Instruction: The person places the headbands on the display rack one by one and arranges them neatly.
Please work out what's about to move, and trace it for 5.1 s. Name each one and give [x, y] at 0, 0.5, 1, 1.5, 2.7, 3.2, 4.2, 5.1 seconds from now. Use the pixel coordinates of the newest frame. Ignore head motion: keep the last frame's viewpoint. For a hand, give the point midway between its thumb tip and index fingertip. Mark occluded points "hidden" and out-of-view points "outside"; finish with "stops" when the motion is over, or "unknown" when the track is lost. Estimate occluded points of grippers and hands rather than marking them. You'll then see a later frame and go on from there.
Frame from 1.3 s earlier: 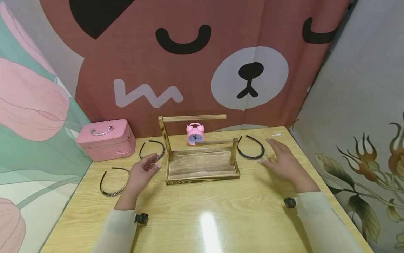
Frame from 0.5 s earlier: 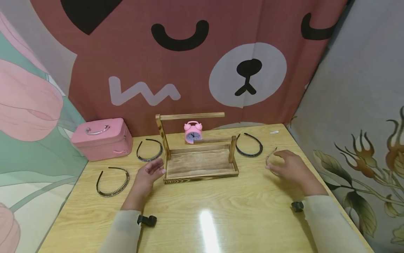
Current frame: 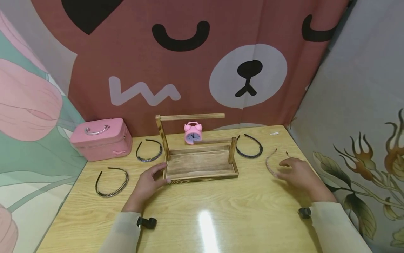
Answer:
pale pink beaded headband: [273, 174] [273, 174] [275, 175] [276, 174] [290, 123] [273, 107] [194, 108] [165, 117]
right hand: [279, 170] [281, 173] [281, 178] [285, 179] [293, 128] [274, 112] [195, 110] [163, 122]

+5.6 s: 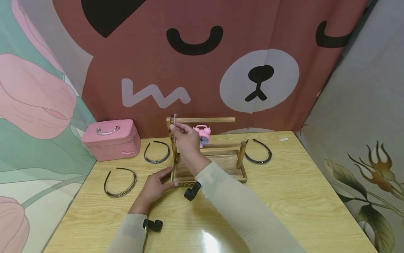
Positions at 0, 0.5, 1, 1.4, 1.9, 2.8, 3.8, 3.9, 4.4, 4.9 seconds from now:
dark navy headband: [259, 162] [259, 162] [259, 162] [259, 162] [259, 162] [282, 142] [280, 134] [280, 134] [277, 129] [270, 116]
right hand: [172, 124] [201, 133] [263, 147] [269, 157] [265, 162] [283, 140] [281, 138] [281, 139] [279, 133] [271, 120]

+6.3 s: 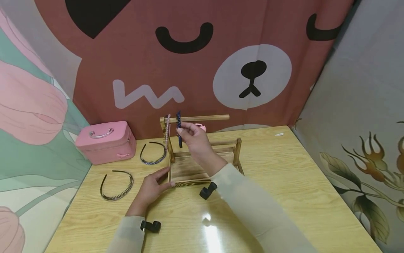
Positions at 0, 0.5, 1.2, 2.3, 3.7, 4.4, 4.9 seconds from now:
dark navy headband: [179, 123] [173, 124] stops
left hand: [174, 175] [174, 175] [174, 175] [174, 175] [174, 175] [174, 175] [159, 171]
right hand: [179, 127] [172, 128] [184, 136] [241, 171] stops

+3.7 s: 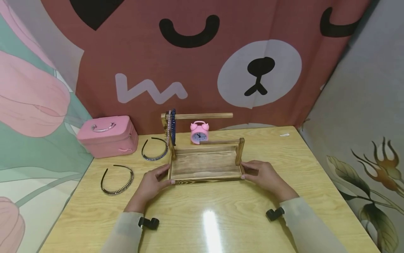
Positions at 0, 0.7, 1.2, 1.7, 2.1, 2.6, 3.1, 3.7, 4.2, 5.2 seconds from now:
silver rhinestone headband: [117, 192] [117, 192] [117, 192] [117, 192] [126, 186] [123, 167] [125, 158] [128, 141] [156, 106] [182, 120]
left hand: [175, 173] [174, 172] [160, 168] [126, 183] [122, 192] [123, 171] [125, 159] [126, 143] [154, 113] [180, 117]

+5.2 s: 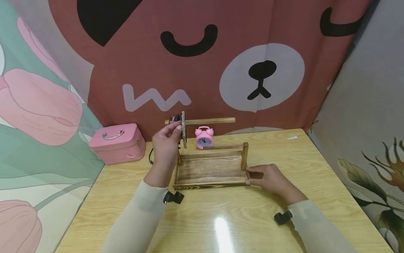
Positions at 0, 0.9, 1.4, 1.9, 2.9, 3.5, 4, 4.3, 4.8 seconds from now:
blue rhinestone headband: hidden hidden hidden hidden [161, 164] [161, 149] [146, 153] [137, 145] [134, 122]
left hand: [183, 123] [183, 130] [184, 131] [179, 140] [160, 165] [161, 156] [146, 148] [139, 144] [139, 130]

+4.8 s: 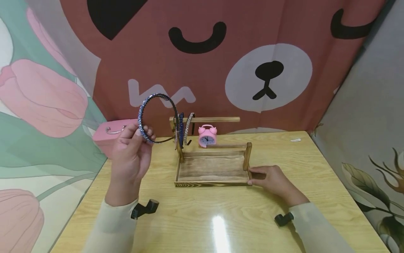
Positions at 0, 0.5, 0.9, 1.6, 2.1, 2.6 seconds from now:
blue rhinestone headband: [141, 117] [191, 104] [197, 103] [198, 105] [200, 128] [201, 128]
left hand: [145, 125] [192, 109] [197, 110] [197, 112] [200, 129] [200, 129]

